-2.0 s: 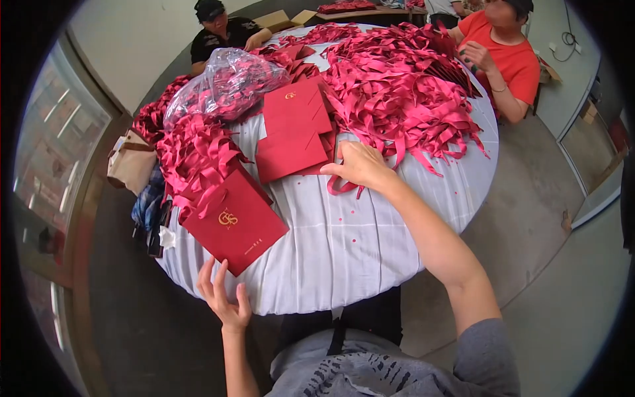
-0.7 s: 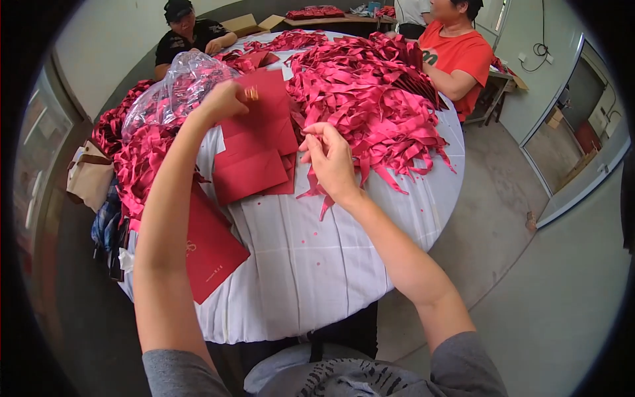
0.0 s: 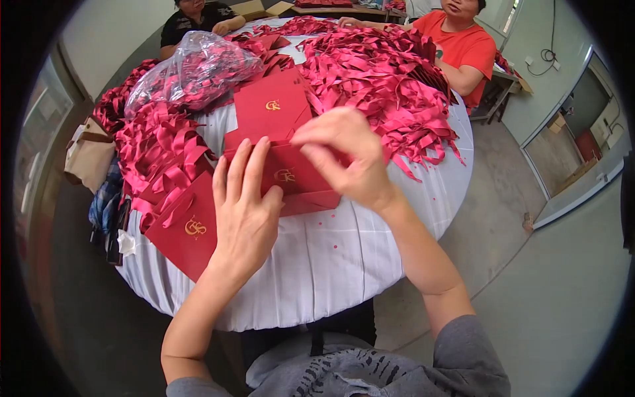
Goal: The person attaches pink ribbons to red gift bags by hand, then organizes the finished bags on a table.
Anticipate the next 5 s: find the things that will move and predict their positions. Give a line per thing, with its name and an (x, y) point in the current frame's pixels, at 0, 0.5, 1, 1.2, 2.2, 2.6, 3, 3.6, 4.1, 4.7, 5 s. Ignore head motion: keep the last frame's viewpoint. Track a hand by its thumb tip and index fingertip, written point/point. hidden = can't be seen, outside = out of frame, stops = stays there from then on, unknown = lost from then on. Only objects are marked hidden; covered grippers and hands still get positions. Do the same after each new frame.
red gift bag with gold logo: (288, 181) (279, 189) (269, 191) (273, 190) (273, 187) (281, 164) (291, 180) (296, 180) (298, 167) (285, 181) (284, 197)
pink satin ribbon: hidden hidden hidden hidden hidden (330, 163) (294, 176) (288, 184) (297, 200) (297, 202) (290, 194)
left hand: (269, 201)/(267, 203) (246, 187)/(256, 168) (243, 196)/(251, 180) (246, 197)/(255, 181) (240, 189)/(241, 181) (242, 169)/(248, 162) (256, 177)/(264, 172) (258, 178)/(268, 172) (270, 199)/(270, 176) (264, 199)/(259, 175) (269, 203)/(266, 179)
right hand: (310, 146)/(303, 141) (294, 179)/(287, 172) (293, 196)/(290, 185) (296, 195)/(295, 186) (294, 187)/(295, 182) (301, 162)/(300, 147) (293, 174)/(291, 171) (286, 183)/(285, 182) (287, 197)/(292, 196) (291, 198)/(289, 177) (287, 192)/(299, 182)

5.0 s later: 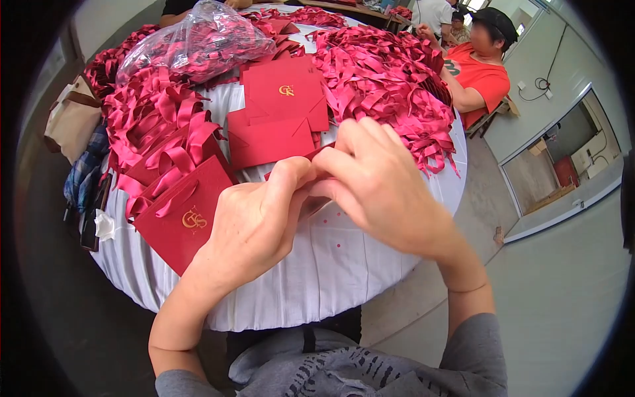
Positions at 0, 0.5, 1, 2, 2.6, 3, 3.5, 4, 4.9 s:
red gift bag with gold logo: (316, 189) (328, 191) (329, 197) (343, 182) (333, 166) (326, 193) (317, 193) (341, 175) (345, 176)
pink satin ribbon: (322, 186) (342, 226) (337, 231) (316, 174) (304, 182) (326, 210) (330, 212) (315, 204) (388, 204)
left hand: (292, 193)/(301, 167) (311, 193)/(315, 171) (301, 198)/(312, 181) (313, 202)/(317, 187) (299, 189)/(297, 170) (305, 199)/(319, 180) (299, 196)/(312, 180) (300, 183)/(309, 170) (332, 155)/(336, 142)
right hand: (321, 184)/(333, 174) (318, 174)/(332, 171) (325, 180)/(327, 179) (307, 79)/(305, 86) (320, 203)/(329, 195) (299, 161)/(307, 157) (294, 139)/(299, 134) (322, 222)/(331, 212) (449, 227)/(454, 217)

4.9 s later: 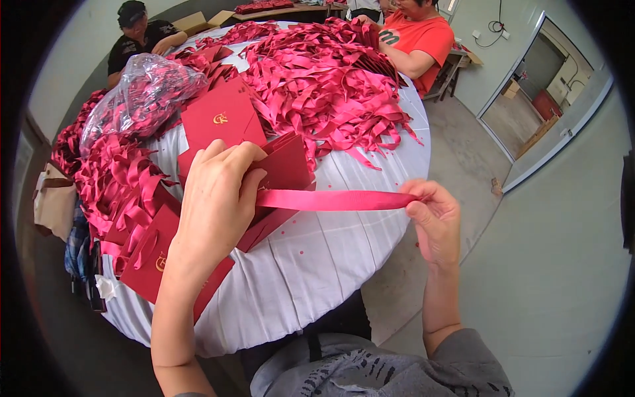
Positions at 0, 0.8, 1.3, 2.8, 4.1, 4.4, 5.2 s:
red gift bag with gold logo: (276, 189) (279, 196) (293, 192) (296, 202) (307, 205) (307, 200) (299, 204)
pink satin ribbon: (332, 200) (289, 239) (303, 246) (305, 241) (308, 226) (308, 200) (300, 181)
left hand: (257, 173)/(256, 159) (266, 181)/(275, 168) (286, 187)/(295, 173) (286, 197)/(292, 174) (289, 196)/(291, 172) (288, 194)/(288, 170) (286, 237)/(289, 191)
right hand: (406, 206)/(409, 194) (286, 193)/(296, 205) (294, 193)/(305, 212) (307, 197)/(312, 200) (292, 171)/(292, 175) (296, 127)/(291, 136) (298, 150)/(291, 160)

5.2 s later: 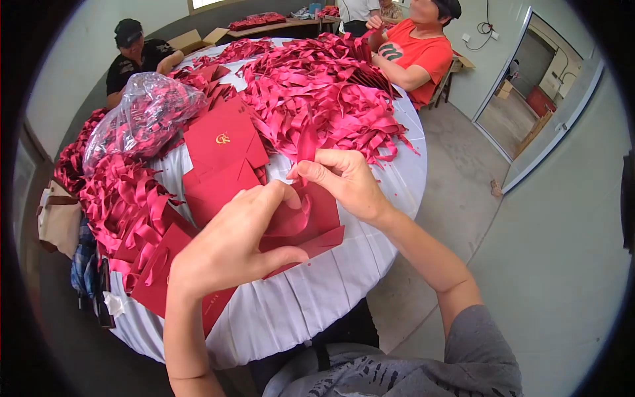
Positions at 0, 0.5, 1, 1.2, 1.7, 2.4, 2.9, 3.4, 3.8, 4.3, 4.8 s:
red gift bag with gold logo: (303, 220) (301, 227) (299, 229) (297, 229) (283, 232) (282, 245) (289, 249) (297, 245) (295, 254) (286, 250) (292, 255)
pink satin ribbon: (303, 198) (306, 182) (299, 192) (295, 202) (285, 218) (284, 227) (283, 222) (289, 203) (313, 215) (252, 209) (317, 204)
left hand: (292, 252)/(293, 209) (284, 211)/(283, 191) (283, 216)/(282, 193) (285, 216)/(282, 193) (221, 202)/(220, 195) (253, 184)/(245, 189) (241, 188)/(228, 185) (308, 244)/(281, 198) (269, 225)/(255, 209) (260, 240)/(262, 218) (259, 259)/(261, 243)
right hand: (299, 169)/(293, 178) (304, 178)/(293, 180) (298, 169)/(291, 174) (293, 179)/(286, 187) (306, 172)/(302, 178) (303, 195)/(299, 197) (307, 181)/(304, 188) (280, 184)/(271, 205) (286, 189)/(285, 185) (305, 219)/(294, 204) (317, 184)/(311, 179)

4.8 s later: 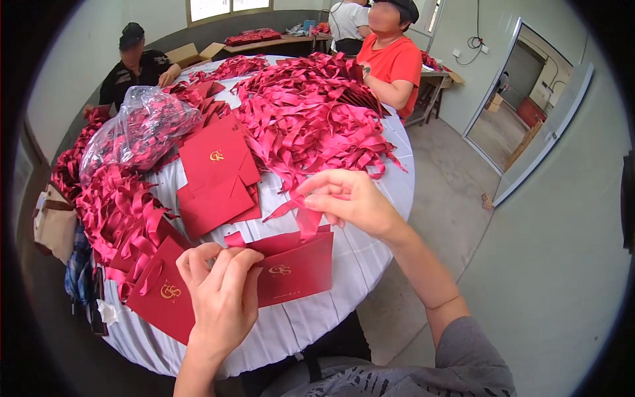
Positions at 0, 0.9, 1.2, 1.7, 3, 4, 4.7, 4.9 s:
red gift bag with gold logo: (283, 268) (256, 267) (232, 231) (231, 210) (245, 236) (246, 231) (247, 237) (246, 247)
pink satin ribbon: (308, 220) (263, 222) (239, 185) (225, 153) (240, 171) (234, 185) (236, 191) (240, 191)
pink satin ribbon: hidden (300, 200) (320, 209) (311, 203) (242, 232) (240, 240) (238, 237) (237, 243)
left hand: (252, 271)/(254, 256) (206, 286)/(210, 270) (197, 249)/(196, 236) (198, 226)/(195, 205) (227, 242)/(219, 218) (231, 254)/(228, 226) (232, 253)/(231, 229) (235, 250)/(233, 229)
right hand: (308, 201)/(302, 196) (314, 198)/(310, 193) (339, 219)/(338, 211) (309, 210)/(314, 203) (243, 237)/(239, 230) (249, 247)/(244, 243) (251, 251)/(246, 244) (248, 246)/(242, 236)

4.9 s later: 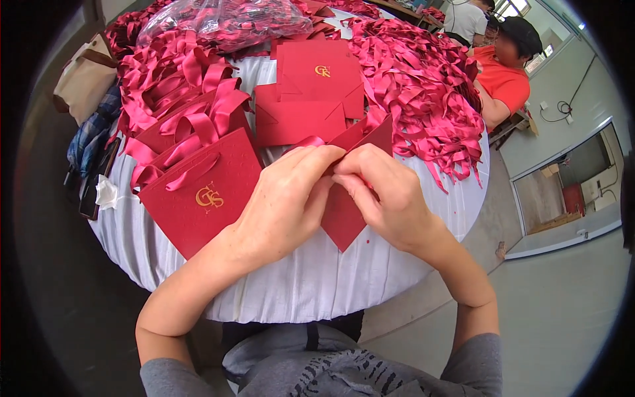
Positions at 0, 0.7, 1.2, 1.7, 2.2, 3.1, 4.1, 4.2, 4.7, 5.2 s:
red gift bag with gold logo: (342, 184) (380, 216) (389, 210) (400, 214) (398, 214) (354, 160) (359, 160) (361, 161) (358, 167) (380, 187)
pink satin ribbon: (369, 119) (349, 164) (358, 151) (447, 189) (445, 191) (396, 108) (395, 114) stops
pink satin ribbon: (334, 174) (372, 244) (367, 221) (375, 177) (372, 176) (350, 196) (360, 214) (362, 215) (362, 203) (436, 216)
left hand: (323, 181)/(338, 155) (345, 209)/(361, 197) (352, 197)/(373, 181) (362, 212)/(388, 192) (357, 210)/(383, 196) (304, 144)/(313, 128) (357, 134)/(358, 125) (359, 133)/(361, 126) (348, 129)/(354, 117) (359, 141)/(364, 134)
right hand: (344, 182)/(347, 169) (379, 195)/(377, 194) (378, 175)/(368, 178) (380, 84)/(370, 96) (365, 64)/(359, 80) (360, 232)/(360, 232) (426, 223)/(424, 221) (392, 229)/(397, 223) (409, 227)/(412, 221) (501, 246)/(504, 230)

